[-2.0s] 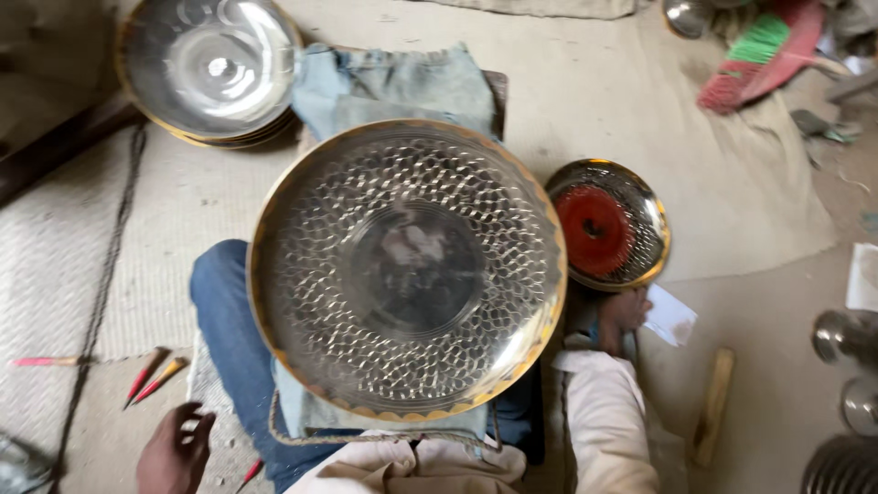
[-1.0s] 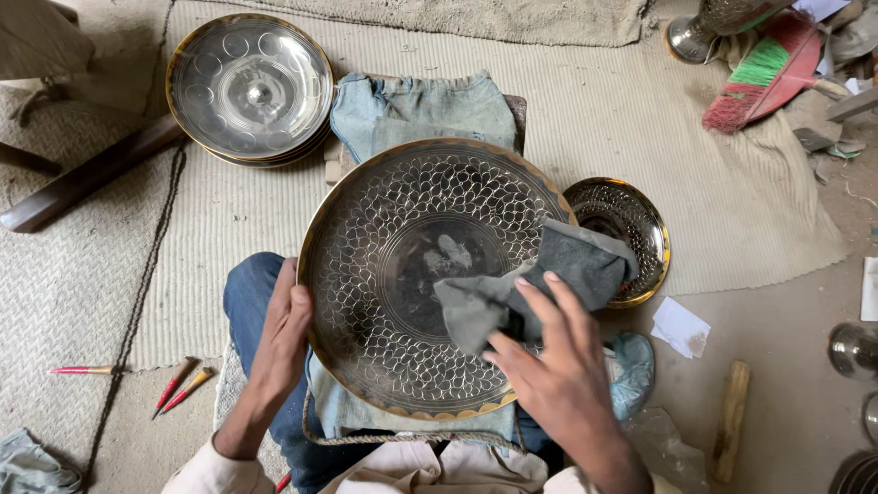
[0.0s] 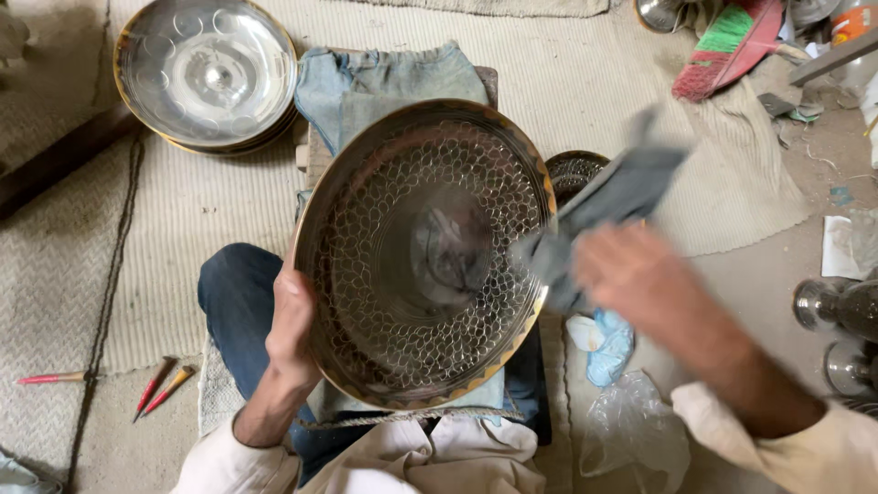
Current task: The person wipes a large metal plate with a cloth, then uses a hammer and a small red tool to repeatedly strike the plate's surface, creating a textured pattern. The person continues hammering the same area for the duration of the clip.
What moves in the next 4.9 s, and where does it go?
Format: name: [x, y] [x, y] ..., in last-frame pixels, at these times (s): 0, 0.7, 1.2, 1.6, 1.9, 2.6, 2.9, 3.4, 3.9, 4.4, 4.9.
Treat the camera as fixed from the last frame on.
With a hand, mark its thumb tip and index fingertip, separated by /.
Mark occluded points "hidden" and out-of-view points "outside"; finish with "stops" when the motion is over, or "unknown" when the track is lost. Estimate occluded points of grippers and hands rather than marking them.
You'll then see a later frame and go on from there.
engraved metal plate with gold rim: [425, 254] [432, 257] [420, 245] [398, 237] [411, 251] [394, 251] [394, 251] [451, 273] [705, 349] [745, 378] [749, 382]
engraved metal plate with gold rim: [583, 185] [583, 185] [583, 185] [583, 185] [583, 185] [583, 185] [583, 185] [583, 185] [583, 185] [583, 185] [618, 233]
dark grey cloth: [601, 220] [493, 274] [413, 201] [587, 281] [616, 344] [586, 393] [592, 390] [612, 382] stops
left hand: [288, 282]/[319, 216] [284, 358]/[316, 230] [263, 326]/[299, 239] [231, 261]/[285, 233] [248, 251]/[302, 239] [232, 302]/[256, 294] [256, 318]/[260, 295] [364, 377]/[359, 325] [427, 404]/[446, 383] outside/[524, 492] outside/[527, 482]
right hand: [585, 276]/[567, 261] [487, 321]/[472, 314] [428, 231]/[432, 220] [585, 344]/[575, 330] [642, 357]/[609, 336] [573, 413]/[565, 393] [555, 370]/[553, 347] [573, 310]/[549, 297] [709, 423]/[702, 417] [751, 400]/[748, 384] [606, 281]/[602, 278]

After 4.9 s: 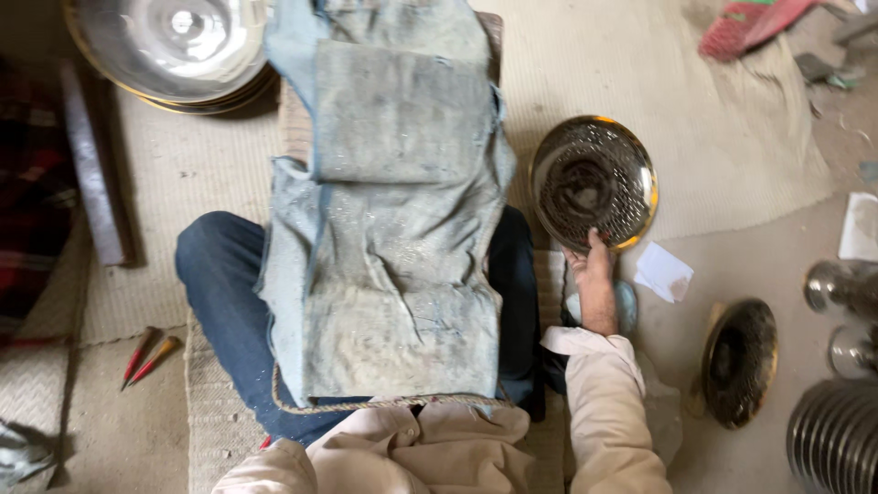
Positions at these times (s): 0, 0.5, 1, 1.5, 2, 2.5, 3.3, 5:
engraved metal plate with gold rim: [594, 185] [654, 150] [376, 244] [380, 217] stops
twisted rope: [391, 402] [391, 402] [391, 402] [391, 402] [388, 412] [501, 391] [400, 144] [387, 174]
left hand: [501, 460]/[494, 444] [401, 470]/[418, 419] [279, 449]/[269, 443] [318, 411]/[344, 377] [335, 421]/[336, 402] [234, 421]/[225, 412] [250, 174]/[246, 150] [188, 358]/[184, 342]
right hand: [595, 226]/[591, 223] [646, 260]/[652, 240] [514, 291]/[510, 262] [534, 356]/[558, 334] [486, 410]/[495, 393] [491, 447]/[489, 443] [541, 234]/[543, 227] [608, 421]/[620, 429]

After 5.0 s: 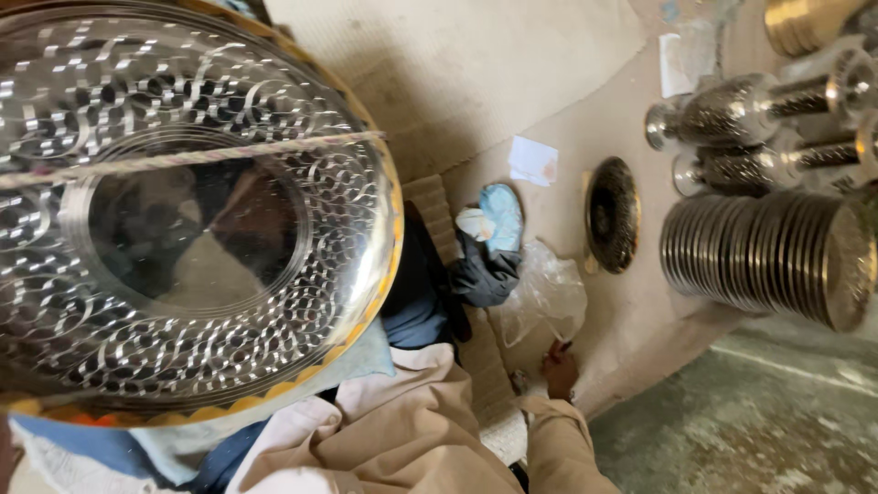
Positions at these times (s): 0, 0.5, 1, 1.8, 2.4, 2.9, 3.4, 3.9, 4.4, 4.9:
dark metal punch with red tip: hidden hidden [506, 336] [277, 340] hidden hidden hidden hidden hidden hidden
small red-wrapped metal punch: hidden hidden hidden hidden hidden [502, 347] [477, 402] [180, 348] [244, 313] [242, 321]
clear plastic bag: [543, 292] [543, 292] [543, 292] [543, 292] [543, 292] [543, 292] [543, 292] [512, 370] [522, 347] [522, 347]
left hand: [58, 458]/[43, 444] [6, 394]/outside [4, 483]/outside [293, 369]/[294, 355] [364, 445]/[386, 419] [431, 424]/[447, 371] [440, 429]/[457, 391] [222, 377]/[192, 318] [271, 340]/[244, 286] [268, 340]/[244, 301]
right hand: [538, 331]/[549, 333] [532, 361]/[537, 354] [527, 357]/[526, 345] [458, 304]/[457, 296] [515, 355]/[518, 345] [524, 377]/[509, 353] [494, 399]/[491, 380] [527, 360]/[512, 346] [497, 326]/[473, 292] [466, 302]/[456, 278]

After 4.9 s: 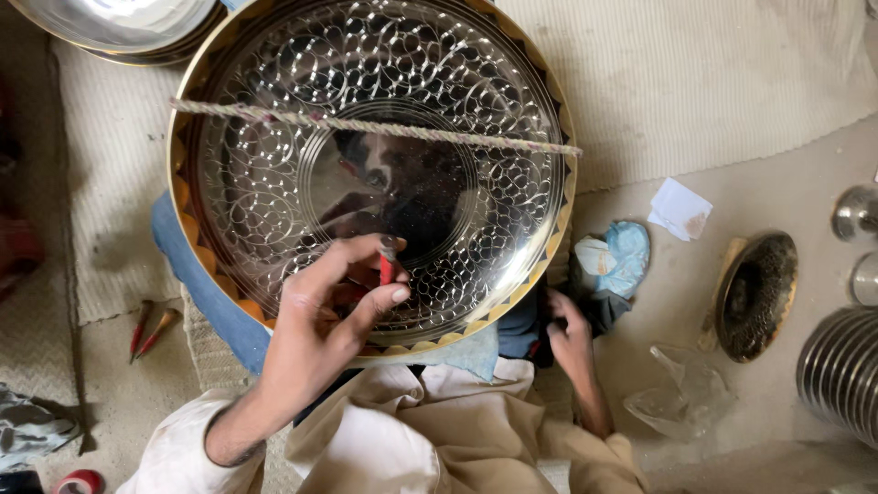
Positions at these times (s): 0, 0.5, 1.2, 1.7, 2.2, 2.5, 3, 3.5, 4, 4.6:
small red-wrapped metal punch: [387, 266] [395, 266] [409, 271] [406, 266] stops
dark wooden mallet stick: hidden [604, 256] [602, 242] [539, 216] [568, 151] [549, 168] [496, 236] [502, 248] [520, 233] [555, 192]
left hand: [401, 292]/[394, 249] [408, 301]/[395, 236] [407, 298]/[413, 236] [397, 291]/[407, 234] [415, 293]/[404, 238] [418, 292]/[403, 239] [417, 288]/[406, 237] [403, 288]/[413, 227] [406, 289]/[409, 236] [405, 282]/[404, 236]
right hand: [551, 318]/[550, 292] [588, 268]/[611, 249] [583, 341]/[601, 272] [575, 292]/[595, 197] [577, 281]/[609, 146] [585, 283]/[593, 156] [580, 307]/[530, 218] [591, 316]/[536, 226] [591, 316]/[573, 205] [567, 282]/[594, 176]

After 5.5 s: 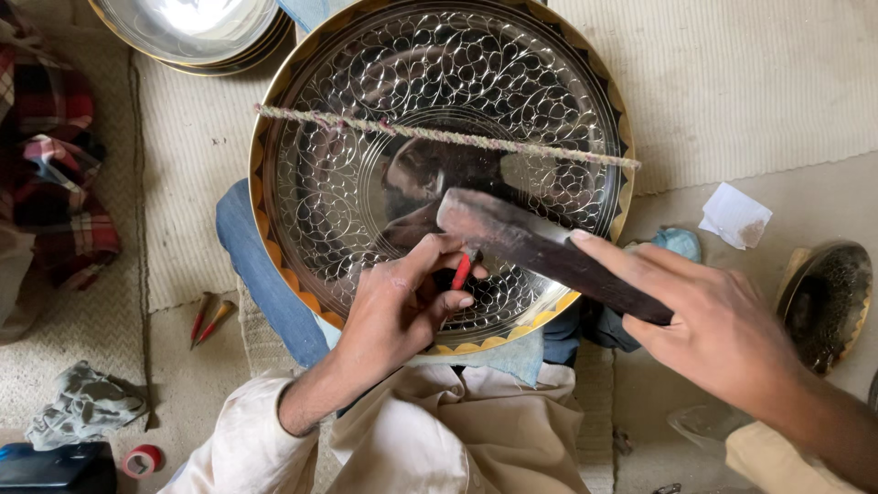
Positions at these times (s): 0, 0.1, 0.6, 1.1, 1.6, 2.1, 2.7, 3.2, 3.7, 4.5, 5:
dark wooden mallet stick: [553, 254] [586, 211] [561, 236] [573, 224] [585, 207] [563, 226] [547, 257] [653, 265] [636, 215] [555, 221] [561, 237]
right hand: [618, 324]/[577, 228] [622, 301]/[625, 190] [623, 314]/[607, 212] [617, 312]/[622, 201] [623, 297]/[629, 185] [618, 309]/[608, 198] [612, 321]/[592, 226] [570, 308]/[608, 273] [609, 303]/[654, 241] [608, 299]/[601, 196] [624, 309]/[598, 211]

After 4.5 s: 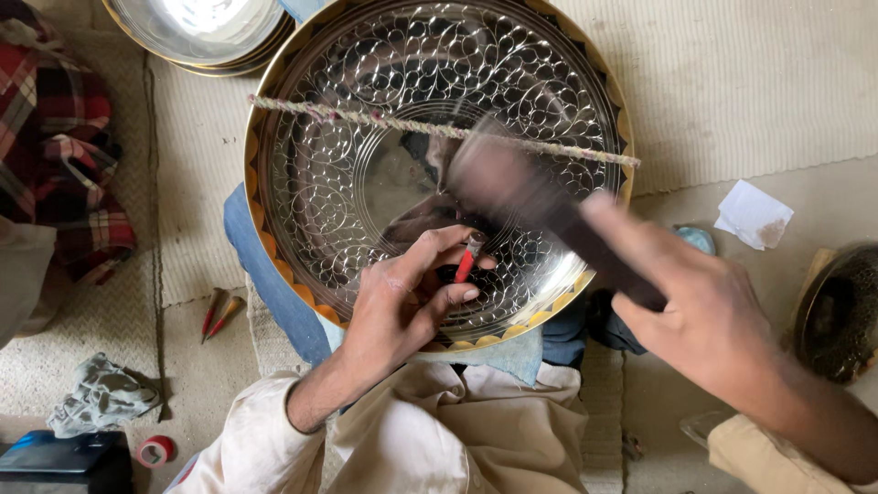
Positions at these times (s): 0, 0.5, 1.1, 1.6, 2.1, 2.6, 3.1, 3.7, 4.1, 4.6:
dark wooden mallet stick: [556, 220] [563, 236] [562, 220] [555, 251] [575, 232] [633, 185] [601, 228] [563, 256] [585, 235] [677, 284]
left hand: [459, 288]/[470, 230] [458, 287]/[477, 229] [473, 288]/[476, 232] [476, 292]/[479, 235] [474, 290]/[481, 235] [468, 289]/[481, 234] [468, 292]/[467, 242] [474, 290]/[481, 239] [470, 294]/[484, 243] [470, 282]/[484, 225]
right hand: [611, 300]/[601, 194] [628, 310]/[601, 210] [626, 306]/[614, 199] [620, 308]/[601, 210] [633, 316]/[628, 203] [636, 299]/[677, 174] [645, 299]/[652, 206] [635, 316]/[625, 214] [630, 311]/[637, 214] [577, 301]/[598, 294]

